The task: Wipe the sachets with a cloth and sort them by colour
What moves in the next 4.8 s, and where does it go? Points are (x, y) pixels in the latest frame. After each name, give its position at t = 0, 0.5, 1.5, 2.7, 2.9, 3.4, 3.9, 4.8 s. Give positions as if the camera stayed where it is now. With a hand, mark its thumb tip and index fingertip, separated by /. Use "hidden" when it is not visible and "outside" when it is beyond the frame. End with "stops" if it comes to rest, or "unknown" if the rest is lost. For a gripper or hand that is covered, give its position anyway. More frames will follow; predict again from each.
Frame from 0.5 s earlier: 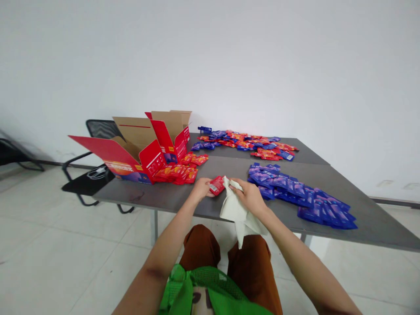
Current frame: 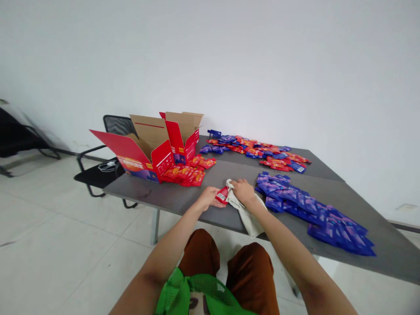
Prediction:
white cloth: (244, 210) (236, 233) (252, 214) (250, 213) (256, 222) (254, 222) (262, 222) (242, 211)
red sachet: (222, 195) (215, 185) (201, 166) hidden hidden hidden hidden hidden
right hand: (233, 186)/(230, 184) (224, 215)/(213, 212) (247, 193)/(243, 187) (254, 199)/(246, 187) (260, 208)/(253, 196) (260, 210)/(254, 201) (270, 205)/(266, 198) (229, 192)/(233, 192)

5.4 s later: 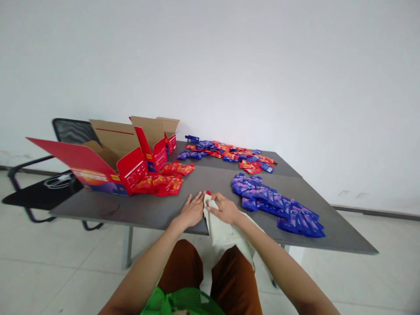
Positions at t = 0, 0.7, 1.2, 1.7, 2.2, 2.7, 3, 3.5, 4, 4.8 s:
white cloth: (223, 227) (233, 247) (246, 235) (201, 232) (203, 239) (221, 242) (226, 240) (226, 237) (236, 217) (219, 207)
red sachet: (208, 194) (213, 202) (207, 197) (209, 198) (205, 199) (193, 190) (172, 148) (182, 169) hidden hidden
left hand: (203, 208)/(209, 196) (204, 207)/(208, 196) (221, 202)/(212, 194) (196, 204)/(198, 202) (193, 203)/(195, 203) (185, 190)/(190, 191) (174, 161)/(175, 150) (179, 172)/(182, 163) (201, 160)/(201, 160) (223, 160)/(228, 155)
right hand: (209, 209)/(211, 208) (216, 232)/(213, 222) (247, 211)/(249, 211) (189, 209)/(189, 201) (189, 220)/(189, 205) (216, 220)/(216, 219) (224, 218)/(225, 216) (227, 219)/(226, 216) (241, 204)/(237, 198) (215, 217)/(217, 204)

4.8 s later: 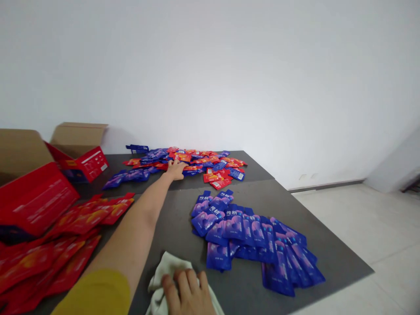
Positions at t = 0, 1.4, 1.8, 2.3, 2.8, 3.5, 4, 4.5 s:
white cloth: (167, 280) outside outside outside outside outside outside outside
red sachet: hidden hidden (148, 284) (130, 301) (131, 279) (111, 291) (105, 301) hidden
left hand: (181, 175)/(189, 166) outside outside outside outside outside outside outside
right hand: outside/(164, 276) outside/(132, 289) outside (167, 309)/(183, 312) outside/(92, 306) outside (134, 314)/(143, 313) (104, 314)/(124, 279)

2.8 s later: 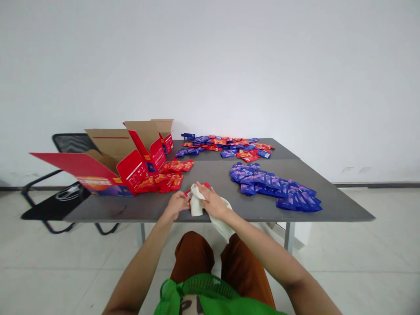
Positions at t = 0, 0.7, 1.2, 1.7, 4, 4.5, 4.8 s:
white cloth: (211, 211) (201, 223) (217, 209) (208, 207) (221, 202) (224, 205) (223, 207)
red sachet: (205, 187) (198, 189) (196, 193) hidden hidden hidden hidden
blue sachet: hidden hidden hidden (225, 154) (230, 151) (213, 154) (212, 180)
left hand: (191, 198)/(186, 198) (187, 195)/(190, 198) (194, 198)/(193, 200) (192, 200)/(192, 201) (229, 153)/(222, 152) (210, 153)/(210, 155) (205, 176)/(208, 178)
right hand: (201, 198)/(195, 187) (189, 213)/(191, 210) (215, 186)/(214, 194) (196, 198)/(198, 192) (224, 204)/(219, 199) (234, 205)/(227, 195) (230, 203)/(224, 195)

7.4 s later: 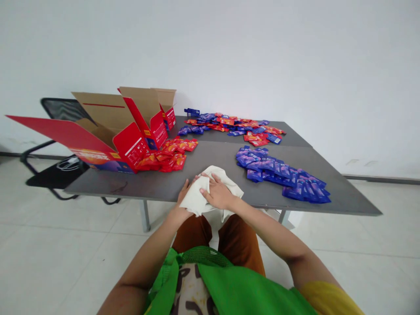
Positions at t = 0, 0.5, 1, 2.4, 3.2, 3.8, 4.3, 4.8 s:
white cloth: (209, 191) (219, 181) (220, 199) (249, 196) (225, 189) (223, 187) (225, 191) (221, 196)
blue sachet: hidden hidden (206, 184) (261, 161) hidden hidden hidden hidden
blue sachet: hidden hidden hidden hidden hidden hidden (209, 126) (209, 168)
right hand: (200, 191)/(199, 186) (206, 186)/(203, 178) (219, 188)/(227, 198) (257, 188)/(259, 204) (221, 188)/(225, 170) (214, 189)/(215, 177) (216, 189)/(221, 178) (219, 186)/(224, 188)

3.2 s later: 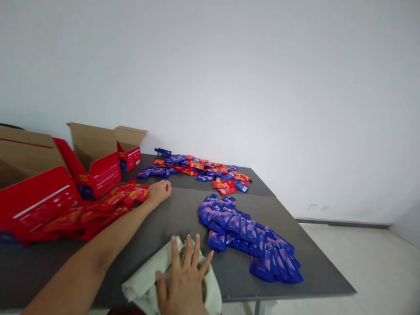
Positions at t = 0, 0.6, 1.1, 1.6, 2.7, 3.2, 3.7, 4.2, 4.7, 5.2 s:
white cloth: (167, 277) (169, 266) (170, 276) (161, 288) (167, 228) (157, 235) (161, 242) (187, 228) (182, 250) (153, 245)
blue sachet: hidden hidden (171, 172) (156, 232) hidden (139, 259) (144, 250) (149, 242) (152, 252) (166, 222)
left hand: (169, 185)/(169, 186) (169, 175)/(162, 171) (177, 177)/(177, 171) (140, 261)/(145, 252) unknown
right hand: (161, 274)/(174, 240) (154, 273)/(160, 249) (157, 272)/(170, 249) (160, 269)/(171, 267) (154, 217)/(166, 213) (144, 227)/(157, 221) (142, 237)/(153, 232) (180, 214)/(180, 215) (168, 230)/(171, 229) (122, 254)/(138, 237)

